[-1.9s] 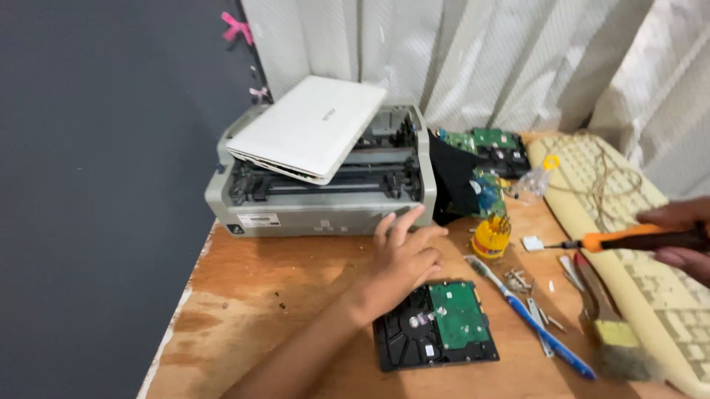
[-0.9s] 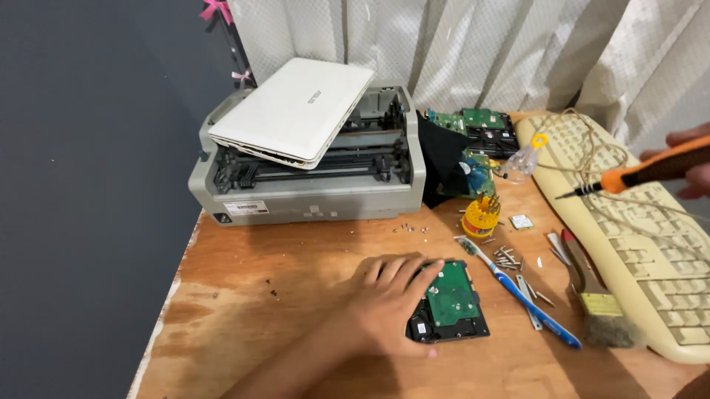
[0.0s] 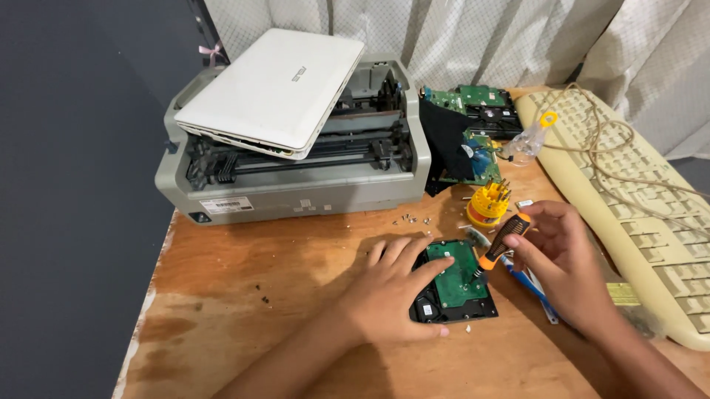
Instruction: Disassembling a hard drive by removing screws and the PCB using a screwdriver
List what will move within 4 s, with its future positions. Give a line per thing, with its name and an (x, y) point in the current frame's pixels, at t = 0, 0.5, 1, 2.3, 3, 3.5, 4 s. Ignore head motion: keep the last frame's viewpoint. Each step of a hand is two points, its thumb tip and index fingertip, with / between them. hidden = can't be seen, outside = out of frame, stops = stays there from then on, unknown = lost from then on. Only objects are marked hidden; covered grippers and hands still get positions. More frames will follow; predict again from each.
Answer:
orange and black screwdriver: (499, 245) (482, 251) (497, 252) (493, 265) (491, 263) (517, 243) (560, 225)
left hand: (444, 334)/(451, 260) (466, 301)/(463, 235) (488, 278)/(496, 236) (498, 292)/(493, 242) (487, 288)/(492, 238) (464, 281)/(460, 290) (431, 205)/(435, 220)
right hand: (511, 241)/(525, 217) (493, 261)/(487, 233) (511, 265)/(514, 235) (494, 278)/(503, 245) (481, 280)/(487, 241) (510, 255)/(525, 211) (552, 236)/(589, 196)

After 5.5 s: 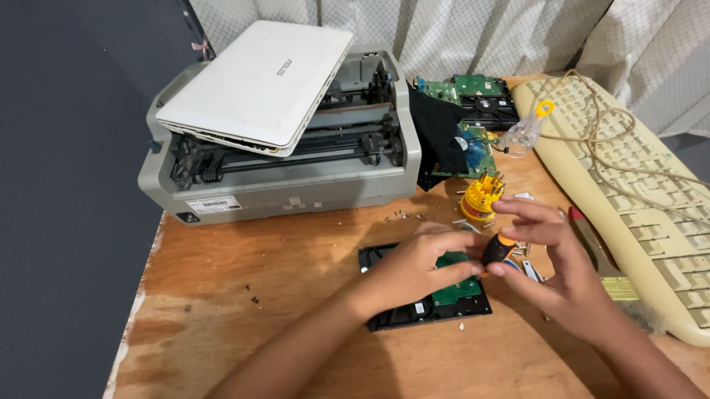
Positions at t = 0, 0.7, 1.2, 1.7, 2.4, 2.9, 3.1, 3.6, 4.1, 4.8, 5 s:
orange and black screwdriver: (497, 250) (500, 252) (503, 255) (486, 260) (505, 254) (503, 246) (511, 244) (542, 232) (555, 224) (500, 237) (482, 249)
left hand: (482, 270)/(494, 248) (492, 280)/(497, 239) (483, 273)/(495, 255) (494, 280)/(497, 243) (488, 276)/(504, 232) (468, 277)/(468, 268) (477, 286)/(471, 280) (477, 273)/(475, 277) (401, 216)/(429, 209) (430, 277)/(434, 268) (425, 279)/(435, 272)
right hand: (496, 266)/(509, 237) (512, 257)/(516, 227) (521, 257)/(527, 228) (502, 266)/(501, 242) (510, 260)/(514, 235) (502, 262)/(514, 213) (510, 258)/(528, 207) (539, 248)/(578, 206) (544, 238)/(594, 204) (505, 245)/(539, 198) (484, 258)/(506, 219)

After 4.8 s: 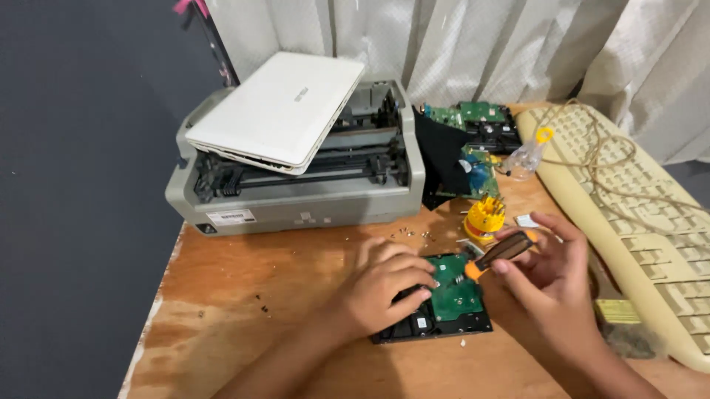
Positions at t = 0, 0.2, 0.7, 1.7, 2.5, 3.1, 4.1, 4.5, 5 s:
orange and black screwdriver: (497, 256) (480, 268) (476, 273) (473, 275) (473, 277) (475, 279) (463, 294) (457, 289) (462, 300)
left hand: (428, 294)/(433, 285) (423, 295)/(434, 289) (419, 292)/(432, 291) (420, 296)/(431, 291) (419, 295)/(430, 290) (421, 296)/(431, 289) (441, 317)/(454, 281) (450, 311)/(448, 285) (454, 321)/(452, 272)
right hand: (501, 265)/(534, 219) (482, 276)/(502, 239) (481, 284)/(497, 243) (478, 288)/(496, 248) (478, 293)/(498, 253) (481, 294)/(501, 255) (471, 308)/(489, 277) (476, 292)/(467, 277) (472, 304)/(470, 292)

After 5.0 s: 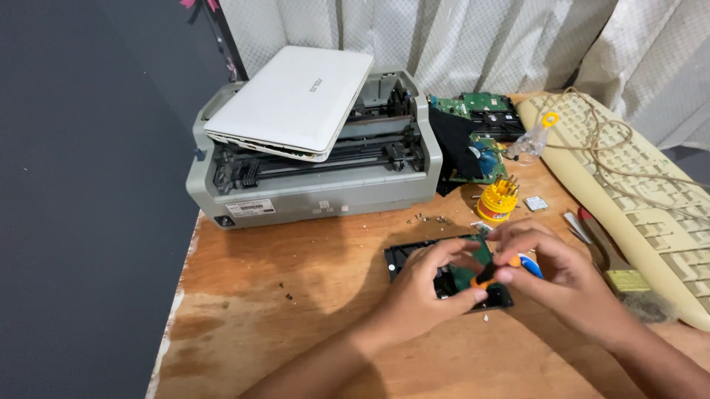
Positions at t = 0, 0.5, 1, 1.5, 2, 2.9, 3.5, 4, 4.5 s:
orange and black screwdriver: (490, 273) (487, 262) (490, 265) (489, 275) (507, 252) (561, 227) (587, 218) (597, 221) (586, 219)
green hard drive circuit board: (470, 264) (470, 264) (470, 264) (470, 264) (470, 264) (475, 267) (472, 221) (335, 259) (351, 287)
left hand: (484, 293)/(479, 247) (479, 287)/(472, 254) (482, 294)/(476, 258) (489, 293)/(473, 253) (454, 279)/(464, 276) (466, 301)/(461, 275) (445, 216)/(443, 228) (327, 221)/(330, 236) (336, 255)/(338, 254)
right hand: (500, 276)/(498, 265) (506, 263)/(492, 243) (513, 264)/(505, 246) (489, 289)/(492, 259) (509, 254)/(509, 218) (568, 229)/(589, 196) (597, 223)/(635, 194) (606, 222)/(650, 196) (597, 219)/(637, 194)

